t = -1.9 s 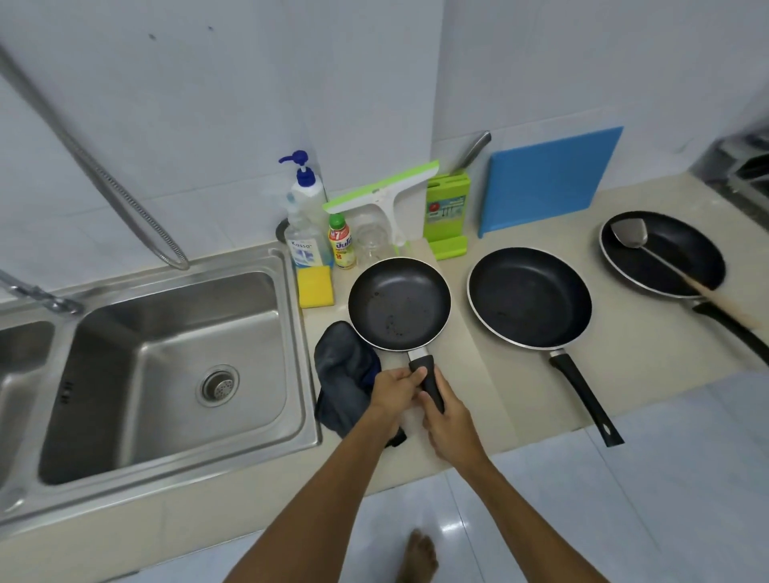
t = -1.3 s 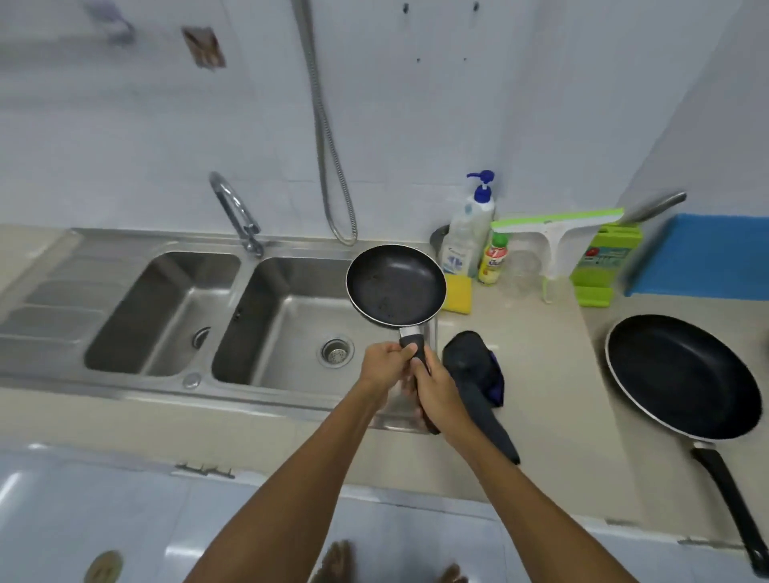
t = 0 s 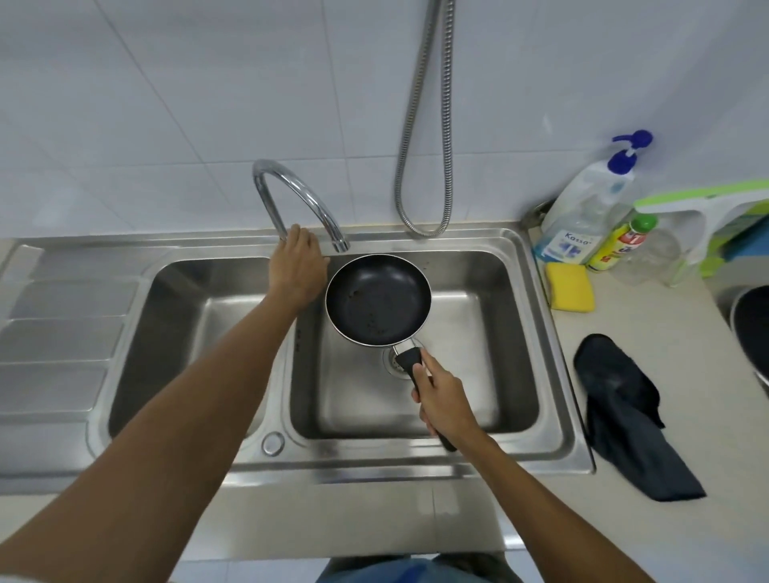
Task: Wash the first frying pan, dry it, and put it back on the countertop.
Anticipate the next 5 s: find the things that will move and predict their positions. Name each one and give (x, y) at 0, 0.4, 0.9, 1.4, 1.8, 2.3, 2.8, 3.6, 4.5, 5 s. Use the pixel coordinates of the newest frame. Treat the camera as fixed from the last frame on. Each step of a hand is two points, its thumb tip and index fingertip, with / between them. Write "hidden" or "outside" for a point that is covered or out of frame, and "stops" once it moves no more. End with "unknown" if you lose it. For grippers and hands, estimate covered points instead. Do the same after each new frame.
small black frying pan: (379, 301) (369, 300) (367, 300) (368, 295) (360, 292) (391, 302) (395, 298) (404, 296) (389, 291) (389, 288)
yellow sponge: (570, 287) (570, 287) (570, 287) (570, 287) (570, 287) (559, 275) (540, 287) (372, 285) (358, 315) (368, 317)
left hand: (324, 256)/(306, 239) (313, 279)/(304, 255) (281, 242)/(292, 235) (355, 319)/(344, 332) (410, 338)/(414, 369) (420, 359)/(425, 383) (428, 357)/(430, 377) (419, 358)/(415, 387) (400, 353)/(396, 376) (388, 351)/(385, 376)
right hand: (420, 364)/(414, 342) (410, 362)/(400, 347) (408, 360)/(400, 346) (407, 356)/(398, 345) (409, 355)/(402, 359) (561, 296)/(581, 282) (538, 304)/(552, 288) (387, 294)/(376, 281) (371, 321)/(360, 314) (383, 323)/(374, 322)

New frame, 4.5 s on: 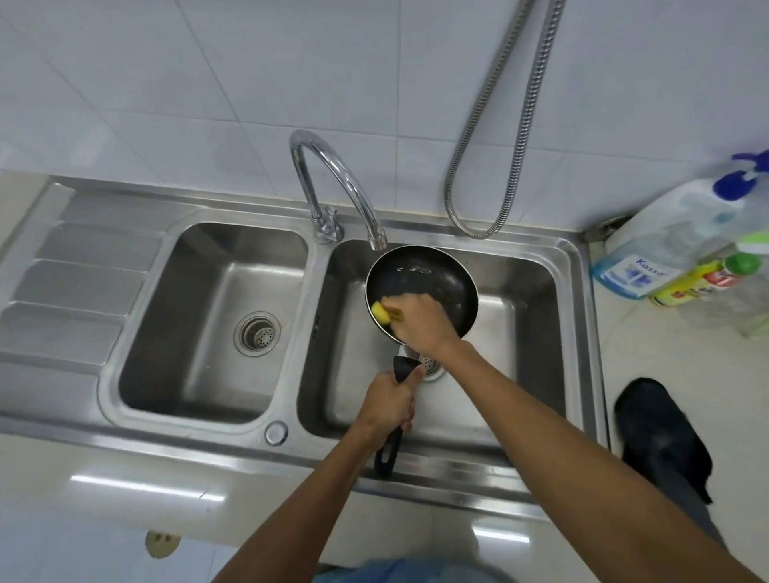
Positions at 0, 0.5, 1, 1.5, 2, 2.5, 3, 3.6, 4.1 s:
small black frying pan: (422, 296) (422, 291) (430, 293) (417, 276) (434, 303) (430, 313) (421, 305) (427, 299) (447, 318)
yellow sponge: (383, 313) (393, 313) (435, 308) (383, 273) (411, 328) (405, 332) (399, 327) (439, 346) (535, 325)
left hand: (423, 366)/(414, 391) (410, 360)/(402, 386) (410, 359)/(400, 381) (405, 351)/(395, 374) (424, 370)/(415, 390) (425, 378)/(417, 396) (414, 368)/(403, 389) (386, 368)/(375, 369) (423, 379)/(411, 403)
right hand: (396, 323)/(385, 314) (409, 328)/(400, 324) (445, 325)/(444, 310) (372, 284)/(378, 269) (408, 340)/(415, 344) (402, 342)/(416, 361) (393, 326)/(387, 333) (440, 349)/(438, 364) (530, 326)/(530, 330)

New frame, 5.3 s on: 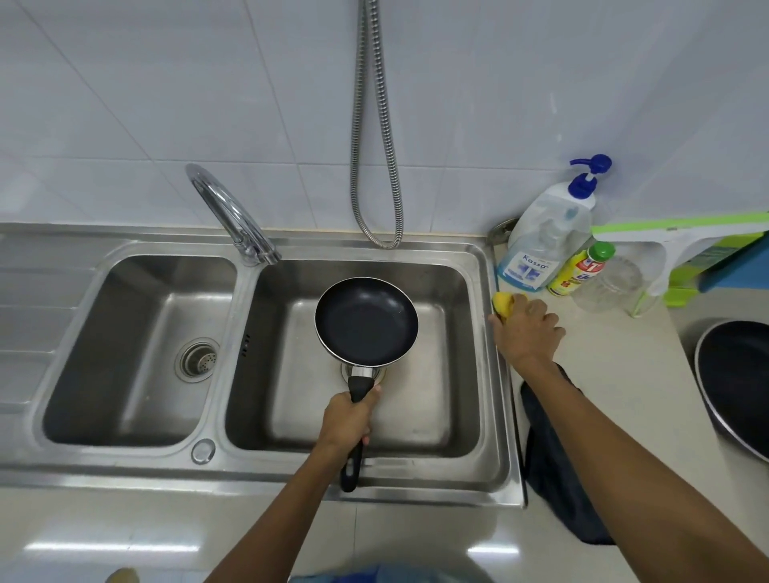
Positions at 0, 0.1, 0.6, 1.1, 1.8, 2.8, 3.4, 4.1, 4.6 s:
small black frying pan: (367, 321) (365, 320) (352, 306) (327, 307) (311, 311) (329, 316) (333, 321) (376, 322) (370, 319)
yellow sponge: (502, 304) (514, 317) stops
left hand: (378, 387)/(367, 413) (371, 379)/(370, 409) (335, 355)/(353, 394) (245, 253)/(244, 226) (230, 297)/(233, 270) (219, 298)/(229, 293) (221, 254)/(232, 248) (295, 316)/(279, 294) (320, 365)/(311, 350)
right hand: (494, 319)/(521, 307) (477, 311)/(505, 301) (334, 362)/(330, 382) (341, 365)/(332, 392) (334, 360)/(317, 395) (354, 363)/(340, 399) (360, 367)/(346, 402) (398, 368)/(401, 397) (395, 377)/(417, 391)

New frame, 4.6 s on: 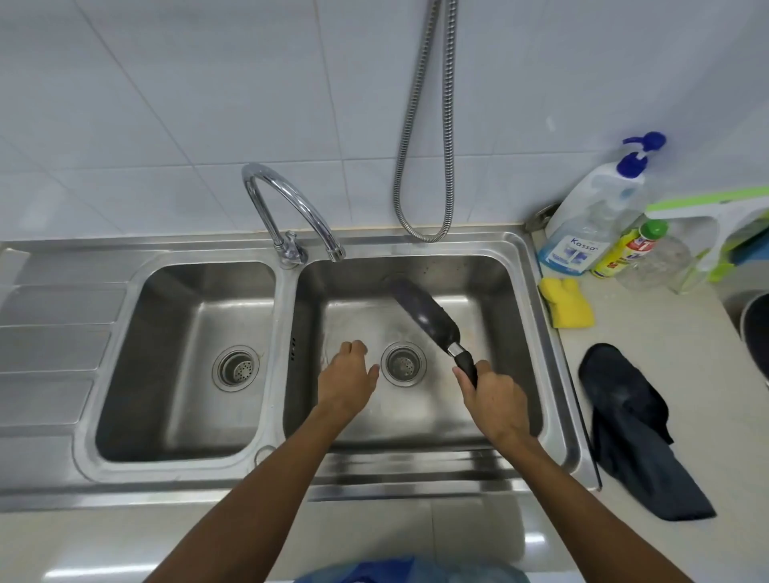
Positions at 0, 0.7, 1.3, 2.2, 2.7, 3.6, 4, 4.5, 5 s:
small black frying pan: (424, 313) (383, 315) (421, 330) (494, 311) (434, 285) (452, 299) (457, 336) (455, 327) (442, 320)
dark grey cloth: (636, 430) (636, 430) (636, 430) (575, 398) (455, 290) (454, 279) (462, 324) (441, 330) (450, 305)
left hand: (376, 363)/(364, 348) (400, 351)/(413, 395) (430, 380)/(435, 396) (497, 363)/(507, 394) (426, 349)/(427, 394) (424, 384)/(420, 381) (437, 419)/(429, 426) (429, 401)/(421, 407) (408, 389)/(398, 399)
right hand: (457, 368)/(479, 382) (423, 359)/(409, 389) (519, 374)/(525, 355) (574, 396)/(573, 352) (460, 254)/(460, 230) (416, 282)/(425, 260) (452, 342)/(446, 318) (411, 336)/(407, 312) (438, 327)/(443, 305)

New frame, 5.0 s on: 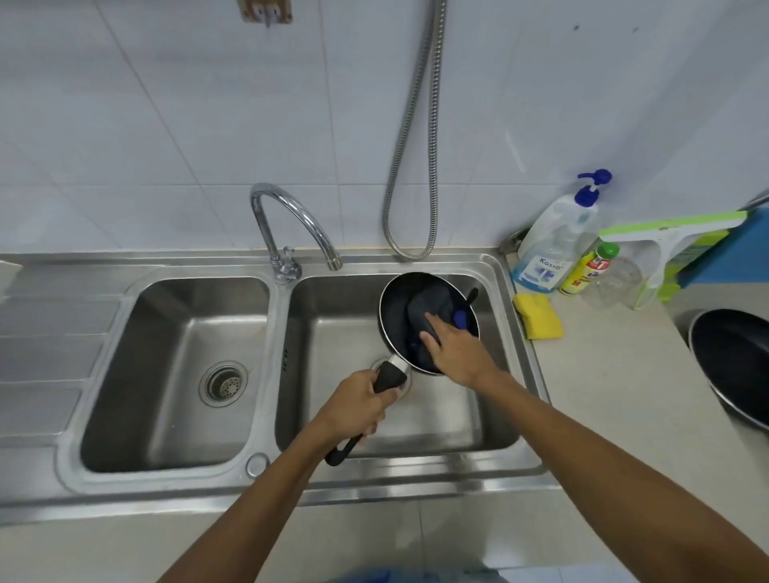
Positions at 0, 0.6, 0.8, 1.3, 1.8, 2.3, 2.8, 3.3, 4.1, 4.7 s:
small black frying pan: (429, 323) (440, 328) (458, 328) (441, 309) (448, 321) (475, 288) (626, 309) (675, 353) (665, 358) (661, 355)
dark grey cloth: (435, 315) (440, 294) (471, 292) (561, 362) (554, 403) (568, 422) stops
left hand: (398, 387)/(389, 396) (412, 403)/(402, 407) (429, 400)/(416, 402) (421, 391)/(416, 391) (451, 400)/(443, 414) (501, 371)/(511, 389) (678, 401)/(694, 416) (732, 438)/(733, 449) (713, 442)/(714, 453) (715, 438)/(703, 447)
right hand: (425, 334)/(428, 315) (442, 328)/(430, 297) (472, 323)/(461, 294) (580, 372)/(564, 334) (529, 411)/(547, 387) (521, 407)/(509, 379) (705, 440)/(681, 405) (751, 475)/(723, 443) (737, 479)/(727, 452) (738, 476)/(728, 448)

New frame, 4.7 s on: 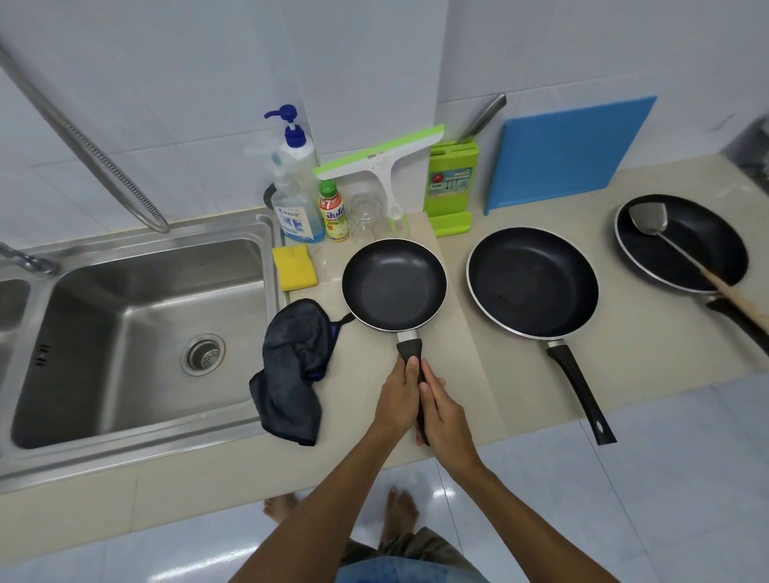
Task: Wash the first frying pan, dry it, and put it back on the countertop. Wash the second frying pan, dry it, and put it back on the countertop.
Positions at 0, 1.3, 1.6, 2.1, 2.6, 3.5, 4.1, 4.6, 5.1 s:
large black frying pan: (532, 282) (532, 282) (532, 282) (530, 282) (554, 287) (217, 301) (110, 295) (100, 286) (121, 304)
left hand: (414, 355)/(427, 365) (467, 375)/(442, 346) (560, 391)/(529, 369) (579, 361)/(562, 374) (592, 364)/(596, 377) (263, 417)/(274, 428) (138, 352)/(160, 379) (125, 341)/(134, 372) outside
right hand: (424, 387)/(424, 362) (496, 395)/(504, 373) (580, 417)/(594, 401) (585, 383)/(581, 365) (599, 395)/(601, 368) (248, 492)/(249, 440) (147, 389)/(135, 386) (144, 349)/(144, 382) (156, 376)/(154, 406)

